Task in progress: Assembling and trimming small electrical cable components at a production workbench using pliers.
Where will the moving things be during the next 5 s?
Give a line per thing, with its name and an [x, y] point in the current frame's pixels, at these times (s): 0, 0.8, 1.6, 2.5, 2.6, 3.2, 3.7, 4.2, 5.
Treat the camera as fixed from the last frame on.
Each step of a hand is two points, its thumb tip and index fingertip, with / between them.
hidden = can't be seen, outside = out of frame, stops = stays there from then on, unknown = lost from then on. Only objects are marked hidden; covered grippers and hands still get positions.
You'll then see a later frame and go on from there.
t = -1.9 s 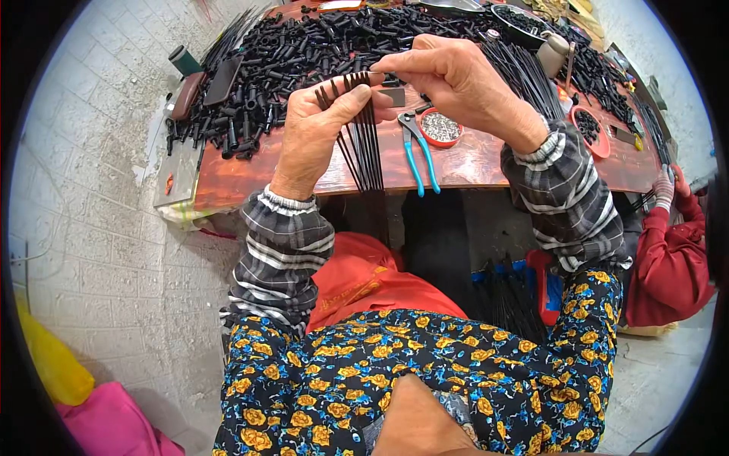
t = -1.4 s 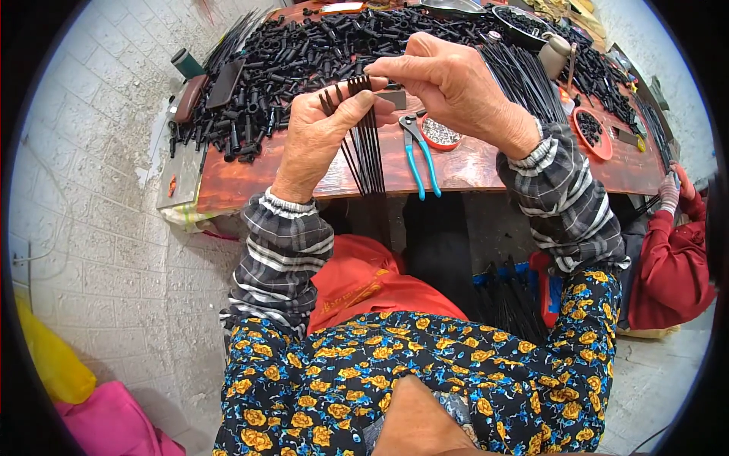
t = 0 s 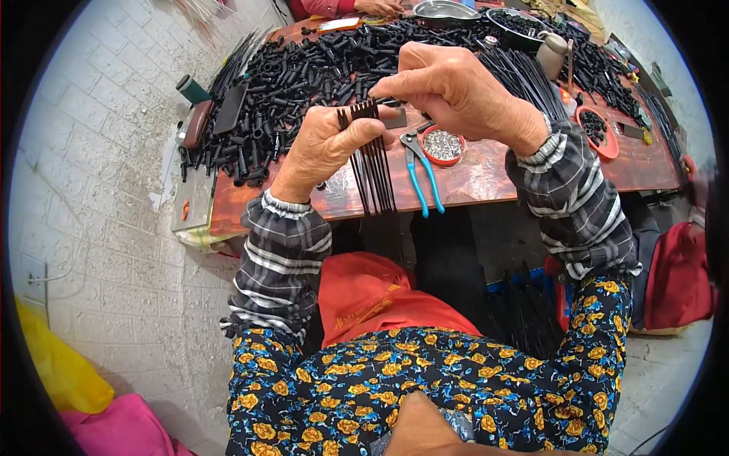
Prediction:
bundle of black umbrella ribs: [372, 171] [374, 179] [374, 188] [369, 196] [369, 197] [376, 229] [377, 206] hidden hidden
thin silver wire: [376, 101] [375, 106] [335, 133] [370, 236] [362, 254] [377, 300] [340, 163] hidden hidden
left hand: [382, 119]/[394, 115] [382, 122]/[392, 121] [379, 127]/[386, 142] [390, 178]/[392, 146] [389, 177]/[392, 146] [388, 172]/[380, 139] [399, 177]/[385, 141] unknown
right hand: [401, 94]/[378, 89] [390, 107]/[370, 97] [397, 207]/[396, 173] [363, 232]/[348, 220] [368, 234]/[350, 224] [417, 221]/[384, 190] [476, 110]/[473, 108] [400, 110]/[391, 106] [395, 114]/[377, 110]

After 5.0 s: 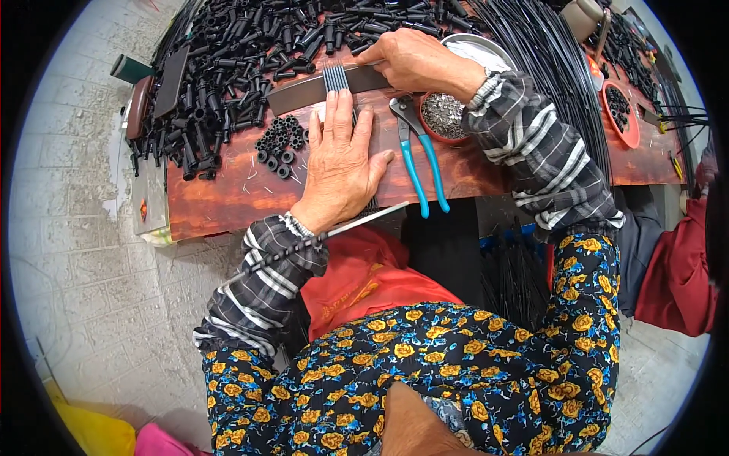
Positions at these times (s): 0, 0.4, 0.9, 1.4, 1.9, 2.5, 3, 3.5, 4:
thin silver wire: hidden [311, 246] [332, 321] [320, 277] [319, 263] [333, 265] [323, 265] [322, 270] hidden
right hand: [379, 65]/[355, 60] [379, 66]/[353, 61] [379, 56]/[359, 54] [372, 57]/[361, 53] [358, 63]/[349, 55] [416, 38]/[423, 34] [484, 65]/[483, 56] [388, 56]/[375, 52] [382, 58]/[356, 51]

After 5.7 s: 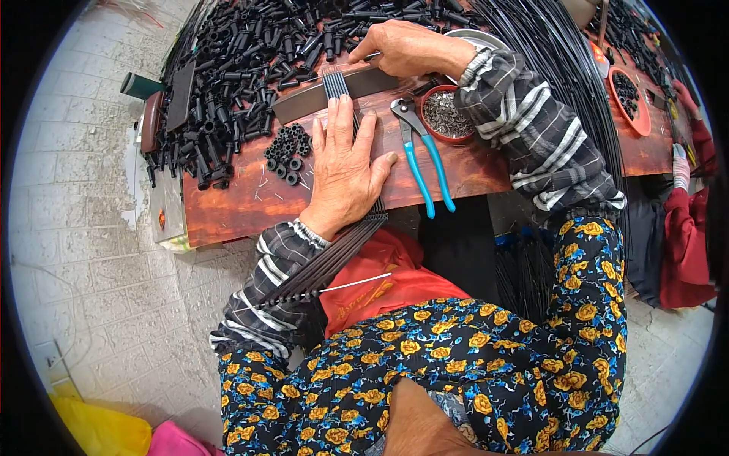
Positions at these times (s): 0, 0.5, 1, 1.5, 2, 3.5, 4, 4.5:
bundle of black umbrella ribs: hidden [368, 221] [367, 221] [368, 221] [368, 220] [331, 182] [379, 218] [366, 253]
thin silver wire: hidden [319, 290] [319, 291] [326, 286] [333, 281] hidden hidden [399, 310]
thin silver wire: [351, 65] [349, 65] [344, 66] [339, 67] [334, 69] hidden hidden [398, 304]
right hand: [380, 61]/[351, 58] [380, 63]/[351, 61] [384, 55]/[349, 58] [377, 54]/[342, 58] [361, 61]/[341, 59] [333, 235]/[301, 191] unknown

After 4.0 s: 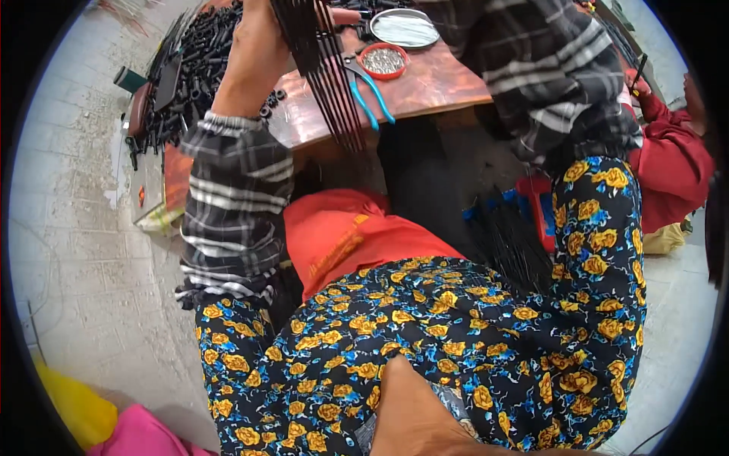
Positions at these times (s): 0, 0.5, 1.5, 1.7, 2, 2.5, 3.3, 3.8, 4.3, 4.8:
bundle of black umbrella ribs: [319, 63] [319, 143] [325, 103] [346, 151] [354, 147] [330, 152] [341, 188] [365, 242] stops
thin silver wire: hidden [355, 198] hidden hidden hidden hidden [329, 127] [323, 139] stops
thin silver wire: hidden [353, 191] hidden hidden hidden hidden [326, 120] [322, 131] stops
left hand: outside [279, 57]/[309, 54] [285, 157]/[304, 153] [308, 160]/[306, 137] [373, 199]/[376, 193] [352, 228]/[352, 215] [146, 233]/[212, 134] [306, 143]/[313, 140] [302, 147]/[303, 140] [306, 149]/[306, 143]

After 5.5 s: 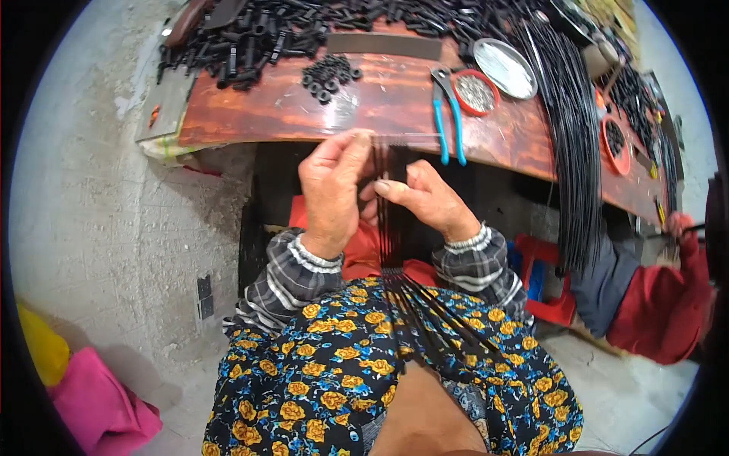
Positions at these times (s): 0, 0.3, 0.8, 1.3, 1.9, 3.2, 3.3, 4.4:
thin silver wire: [393, 145] [406, 145] [408, 148] [404, 151] [392, 154] stops
thin silver wire: [393, 135] [405, 134] [408, 138] [406, 144] [394, 145] [401, 138] stops
black plastic umbrella top cap: hidden hidden hidden hidden [228, 75] [363, 123] stops
left hand: [361, 137]/[371, 137] [367, 136]/[377, 130] [217, 70]/[213, 64] [218, 75]/[212, 71] [243, 84]/[237, 84] [351, 125]/[355, 107] [351, 125]/[355, 104] [352, 119]/[361, 105]

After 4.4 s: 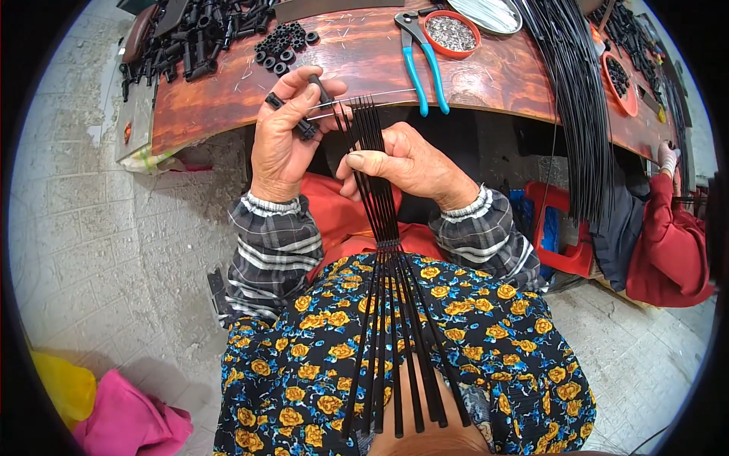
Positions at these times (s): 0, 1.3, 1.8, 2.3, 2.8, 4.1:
black plastic umbrella runner: [290, 116] [294, 117] [297, 117] [301, 121] [301, 121] [301, 131]
left hand: [306, 87]/[315, 70] [309, 92]/[313, 69] [307, 91]/[312, 69] [316, 100]/[315, 74] [318, 102]/[315, 78] [324, 97]/[320, 83]
right hand: [348, 160]/[344, 177] [352, 156]/[347, 174] [352, 157]/[347, 175] [350, 157]/[345, 175] [351, 155]/[346, 173] [345, 123]/[385, 146]

